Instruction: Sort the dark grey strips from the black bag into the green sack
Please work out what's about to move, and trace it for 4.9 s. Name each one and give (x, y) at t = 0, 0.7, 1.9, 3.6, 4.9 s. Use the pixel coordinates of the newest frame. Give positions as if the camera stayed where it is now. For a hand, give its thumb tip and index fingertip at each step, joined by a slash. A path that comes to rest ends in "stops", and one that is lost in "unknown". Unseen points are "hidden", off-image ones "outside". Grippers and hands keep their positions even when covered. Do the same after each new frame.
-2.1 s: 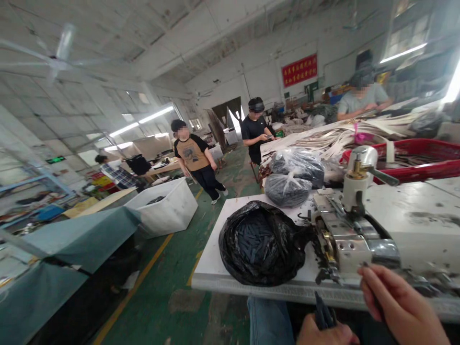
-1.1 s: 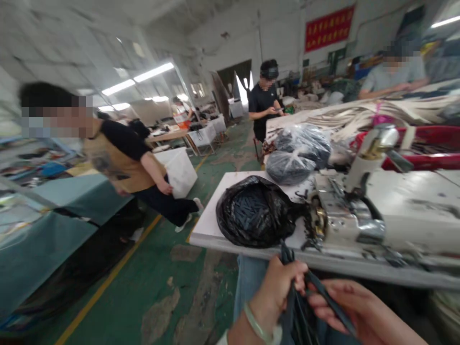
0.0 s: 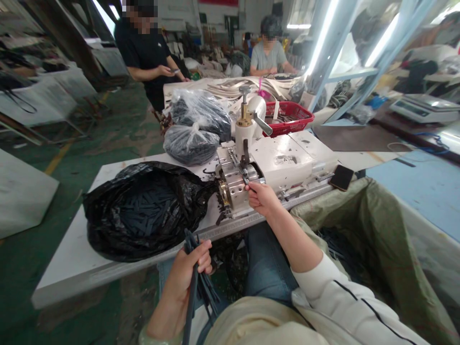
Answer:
bundle of dark grey strips: (196, 278) (217, 284) (218, 295) (215, 293) (222, 302)
left hand: (213, 240)/(208, 247) (236, 250)/(230, 254) (236, 253)/(232, 256) (235, 253)/(239, 252) (243, 259)/(239, 265)
right hand: (247, 181)/(249, 189) (318, 212)/(320, 208) (254, 215)/(252, 221) unknown

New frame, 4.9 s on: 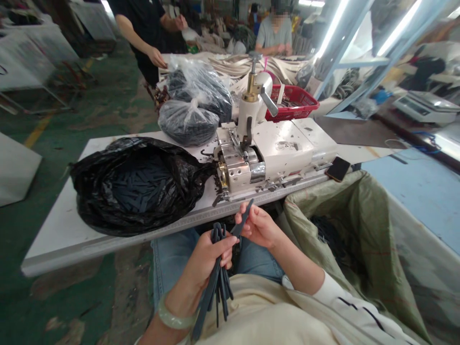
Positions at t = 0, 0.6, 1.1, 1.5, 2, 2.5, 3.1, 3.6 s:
bundle of dark grey strips: (217, 273) (216, 265) (214, 267) (225, 278) (213, 278) (236, 292) (239, 308) (236, 303)
dark grey strip: (243, 220) (247, 165) (333, 192) hidden hidden hidden hidden hidden
dark grey strip: hidden hidden hidden hidden (242, 220) (243, 248) (264, 214) (246, 166)
left hand: (239, 236)/(235, 242) (235, 231)/(235, 236) (235, 232)/(234, 236) (248, 242)/(243, 247) (236, 238)/(238, 239) (253, 264)/(254, 267) (259, 275)/(259, 279) (254, 270)/(253, 277)
right hand: (250, 214)/(242, 216) (247, 165)/(247, 171) (328, 196)/(330, 199) (242, 229)/(237, 229) (249, 200)/(258, 211) (233, 221)/(230, 233) (254, 208)/(255, 210) (246, 167)/(248, 176)

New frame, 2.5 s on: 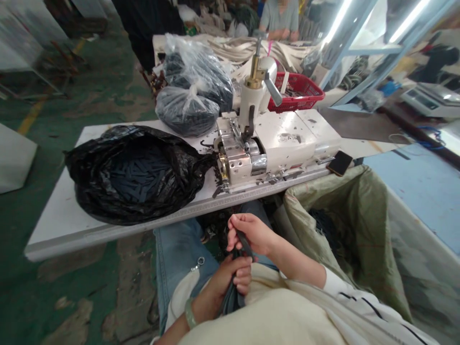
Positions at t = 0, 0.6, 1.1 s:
bundle of dark grey strips: (235, 283) (238, 298) (235, 293)
dark grey strip: (243, 241) (263, 208) (247, 160)
left hand: (252, 256)/(253, 259) (258, 267)/(258, 271) (253, 262)/(252, 269)
right hand: (233, 215)/(230, 227) (254, 202)/(255, 204) (246, 160)/(248, 170)

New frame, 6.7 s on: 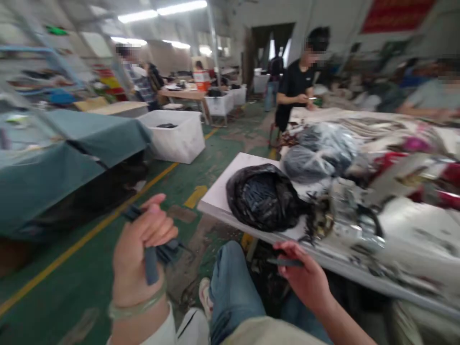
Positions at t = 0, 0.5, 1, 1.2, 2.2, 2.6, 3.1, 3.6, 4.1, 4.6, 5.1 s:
bundle of dark grey strips: hidden (296, 339) (299, 317) (302, 295) (287, 258) (284, 255) (319, 270) (291, 270) (288, 284) (300, 288) (289, 273)
dark grey strip: (286, 262) (348, 330) (336, 299) (340, 305) (360, 223) (392, 237) hidden hidden hidden hidden hidden
dark grey strip: hidden hidden hidden hidden hidden hidden hidden (306, 293) (319, 293) (335, 282) (360, 238)
right hand: (296, 254)/(284, 254) (383, 314)/(353, 304) (359, 296)/(335, 309) (338, 288)/(322, 313) (361, 223)/(355, 231) (397, 238)/(381, 243) (422, 342)/(401, 329) (312, 305)/(314, 327) (336, 313)/(332, 323) (343, 283)/(333, 276) (365, 242)/(356, 251)

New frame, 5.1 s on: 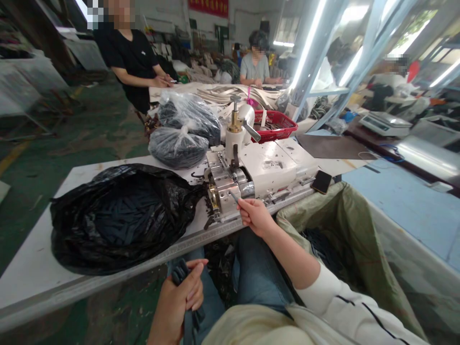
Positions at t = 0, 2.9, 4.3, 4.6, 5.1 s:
bundle of dark grey strips: (188, 297) (168, 274) (149, 308) (151, 310) (162, 306)
dark grey strip: (235, 198) (224, 234) (234, 185) (238, 184) (253, 198)
left hand: (204, 264)/(206, 262) (182, 259)/(189, 267) (166, 277)/(170, 284) (166, 277)/(170, 284) (178, 274)/(180, 279)
right hand: (238, 200)/(238, 211) (227, 230)/(221, 240) (236, 186)/(237, 194) (240, 185)/(241, 191) (256, 193)/(251, 190)

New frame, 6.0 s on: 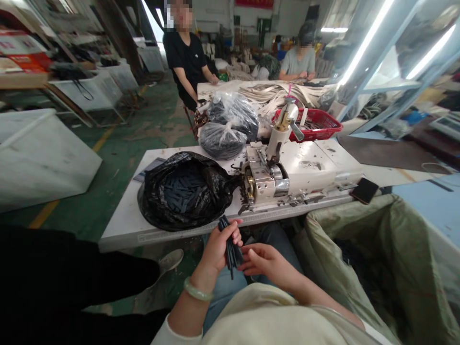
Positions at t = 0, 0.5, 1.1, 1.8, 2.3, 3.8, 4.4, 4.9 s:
bundle of dark grey strips: (229, 245) (224, 248) (219, 249) (220, 248) (225, 257) (228, 238) (207, 256) (205, 257)
dark grey strip: hidden (233, 229) (238, 229) (240, 235) (240, 241) (245, 225) (272, 178) (272, 178)
left hand: (238, 222)/(241, 222) (233, 227)/(234, 219) (227, 223)/(230, 224) (229, 226)/(231, 229) (236, 227)/(241, 233) (242, 216)/(241, 224) (219, 229)/(223, 236) (216, 231)/(220, 237)
right hand: (249, 253)/(245, 254) (239, 241)/(237, 254) (244, 246)/(236, 246) (251, 248)/(245, 236) (245, 243)/(241, 254) (251, 224)/(248, 234) (271, 179)/(273, 187) (273, 175)/(274, 183)

